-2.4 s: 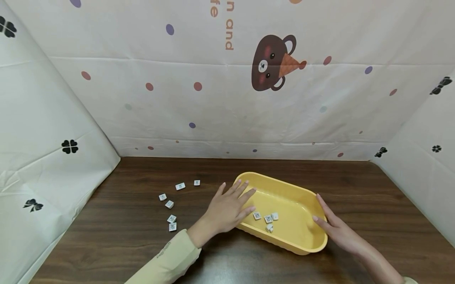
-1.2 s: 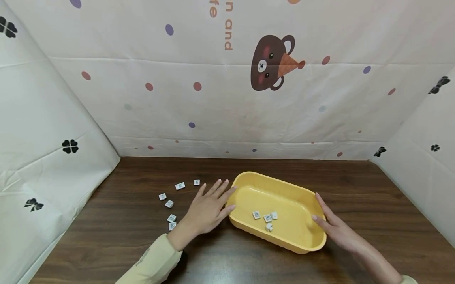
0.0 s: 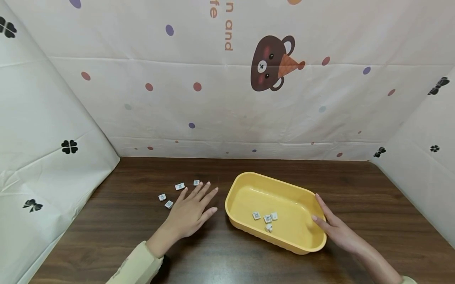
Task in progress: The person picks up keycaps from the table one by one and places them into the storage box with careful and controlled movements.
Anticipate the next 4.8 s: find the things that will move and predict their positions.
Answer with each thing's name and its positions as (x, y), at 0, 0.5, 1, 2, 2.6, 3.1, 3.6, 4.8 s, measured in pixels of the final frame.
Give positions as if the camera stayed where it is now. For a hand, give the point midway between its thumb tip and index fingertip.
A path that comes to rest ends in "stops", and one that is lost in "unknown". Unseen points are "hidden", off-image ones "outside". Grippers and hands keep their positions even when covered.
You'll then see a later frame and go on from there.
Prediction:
left hand: (218, 201) (209, 201) (200, 202) (185, 205) (177, 206) (175, 214) (174, 221) (177, 217)

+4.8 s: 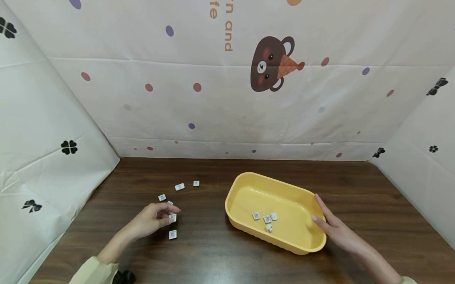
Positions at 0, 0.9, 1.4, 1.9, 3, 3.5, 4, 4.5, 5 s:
white keycap: (173, 218) (183, 211) (191, 209) (199, 207) (220, 204) (229, 202) (239, 200) (248, 200) (255, 200)
left hand: (177, 218) (187, 210) (194, 208) (203, 207) (225, 205) (234, 202) (244, 201) (252, 201) (260, 202)

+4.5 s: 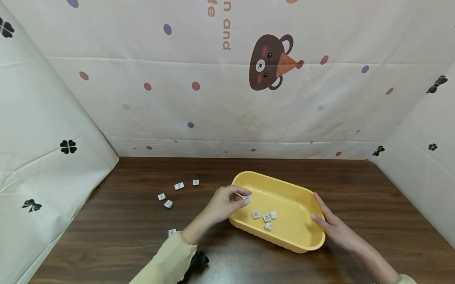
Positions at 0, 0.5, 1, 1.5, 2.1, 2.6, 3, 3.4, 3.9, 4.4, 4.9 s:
white keycap: (247, 199) (254, 199) (260, 198) (265, 197) (269, 202) (266, 204) (266, 204) hidden hidden hidden (265, 208)
left hand: (251, 200) (260, 201) (266, 198) (270, 198) (275, 202) (271, 206) (272, 205) (274, 205) (278, 203) (279, 206) unknown

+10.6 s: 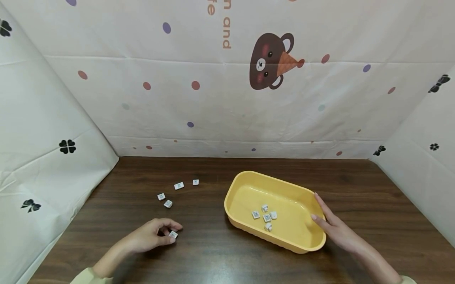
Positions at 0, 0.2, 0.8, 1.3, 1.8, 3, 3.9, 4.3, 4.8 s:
white keycap: (173, 235) (173, 237) (173, 238) (177, 236) (184, 232) (212, 219) (235, 206) (244, 203) (252, 200)
left hand: (179, 237) (178, 241) (178, 243) (182, 239) (190, 235) (218, 221) (240, 207) (251, 204) (259, 202)

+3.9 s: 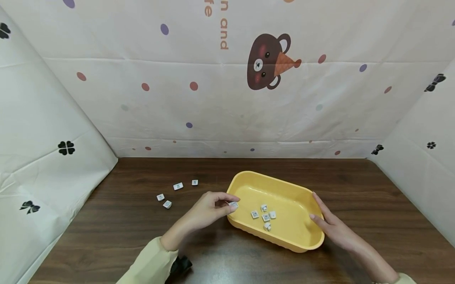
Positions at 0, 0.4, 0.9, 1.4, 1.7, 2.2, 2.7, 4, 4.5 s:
white keycap: (233, 206) (243, 202) (251, 199) (258, 198) (261, 198) (258, 201) (256, 203) stops
left hand: (239, 206) (249, 203) (257, 201) (264, 198) (267, 198) (264, 201) (260, 204) (260, 195) (252, 195)

